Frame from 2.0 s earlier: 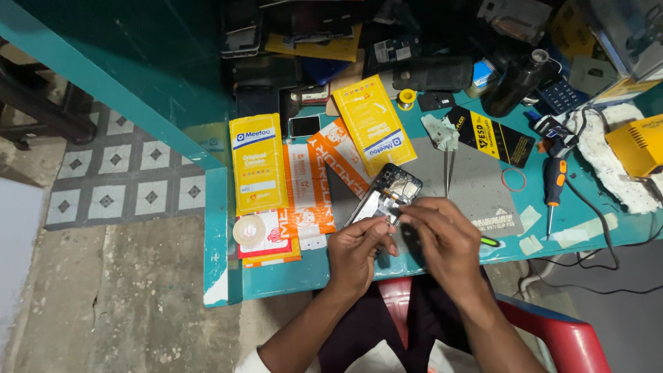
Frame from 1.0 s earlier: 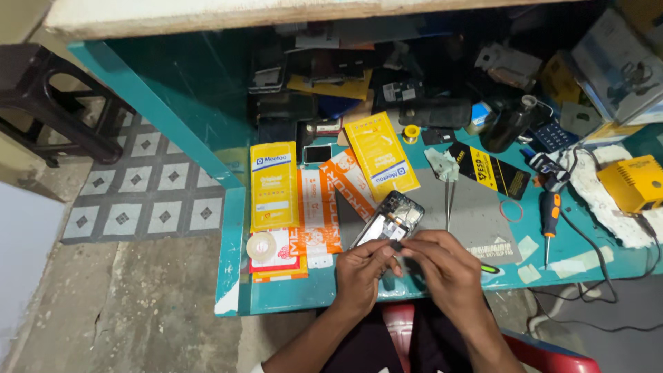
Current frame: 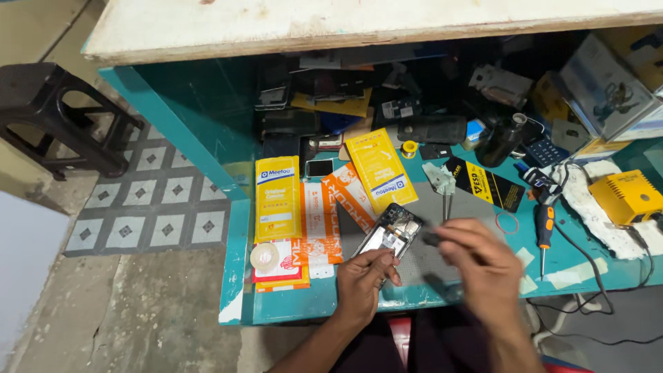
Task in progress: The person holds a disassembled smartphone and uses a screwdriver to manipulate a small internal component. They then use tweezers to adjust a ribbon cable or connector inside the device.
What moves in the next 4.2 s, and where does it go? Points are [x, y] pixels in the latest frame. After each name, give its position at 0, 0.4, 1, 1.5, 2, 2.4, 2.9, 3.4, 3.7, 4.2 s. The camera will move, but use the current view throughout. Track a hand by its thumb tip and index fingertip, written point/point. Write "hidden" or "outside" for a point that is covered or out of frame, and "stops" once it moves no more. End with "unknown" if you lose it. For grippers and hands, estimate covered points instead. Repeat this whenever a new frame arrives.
small flat dark scraping piece: [431, 238] [407, 248] [402, 247] [406, 251] [401, 249] [400, 248] [395, 248] [392, 251] [404, 247] [401, 245]
right hand: [440, 246]/[438, 232] [422, 256]/[418, 244] [412, 255]/[409, 242] [418, 258]/[415, 244] [414, 256]/[411, 241] [413, 254]/[410, 241] [408, 255]/[404, 241] [411, 257]/[405, 245] [414, 251]/[411, 238] [415, 253]/[410, 240]

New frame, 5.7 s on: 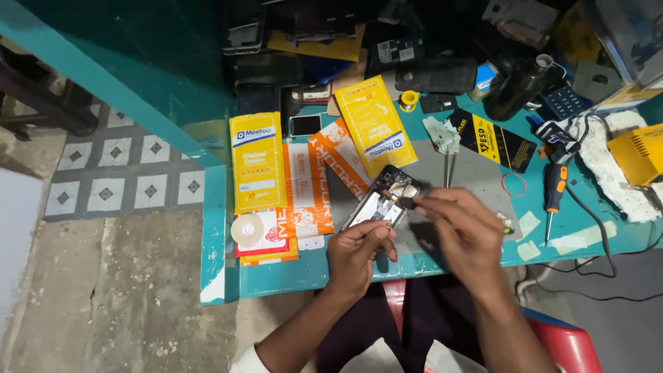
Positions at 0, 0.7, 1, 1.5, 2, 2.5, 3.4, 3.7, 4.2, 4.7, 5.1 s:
small flat dark scraping piece: [407, 203] [402, 239] [404, 233] [401, 228] [395, 225] [392, 231] [398, 225] [408, 234] [409, 227] [398, 229] [408, 220]
right hand: [424, 210]/[419, 195] [416, 245]/[411, 225] [418, 243]/[414, 223] [416, 232]/[416, 220] [418, 228]/[409, 217] [413, 237]/[403, 224] [417, 230]/[409, 216] [423, 238]/[453, 207] [422, 233]/[419, 218] [417, 235]/[411, 221] [422, 228]/[419, 214]

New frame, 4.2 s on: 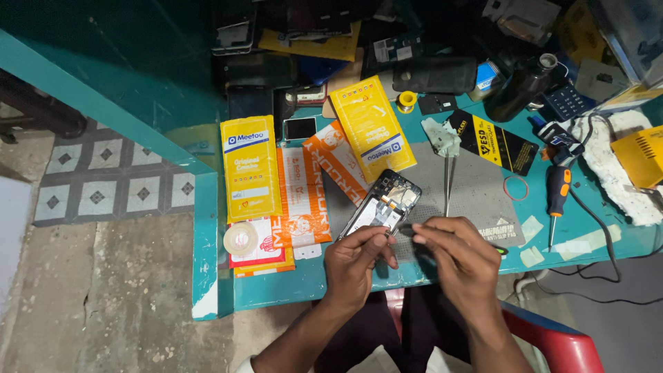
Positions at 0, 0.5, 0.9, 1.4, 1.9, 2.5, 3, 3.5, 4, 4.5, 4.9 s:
small flat dark scraping piece: [408, 231] [398, 233] [407, 223] [400, 233] [388, 233] [391, 237] [408, 224] [386, 228] [395, 228] [381, 231] [380, 229]
right hand: [422, 236]/[419, 222] [417, 239]/[411, 226] [422, 231]/[419, 218] [421, 237]/[414, 225] [409, 239]/[402, 229] [413, 243]/[405, 232] [429, 229]/[420, 214] [409, 232]/[398, 219] [413, 231]/[406, 218] [403, 238]/[396, 227] [403, 237]/[395, 225]

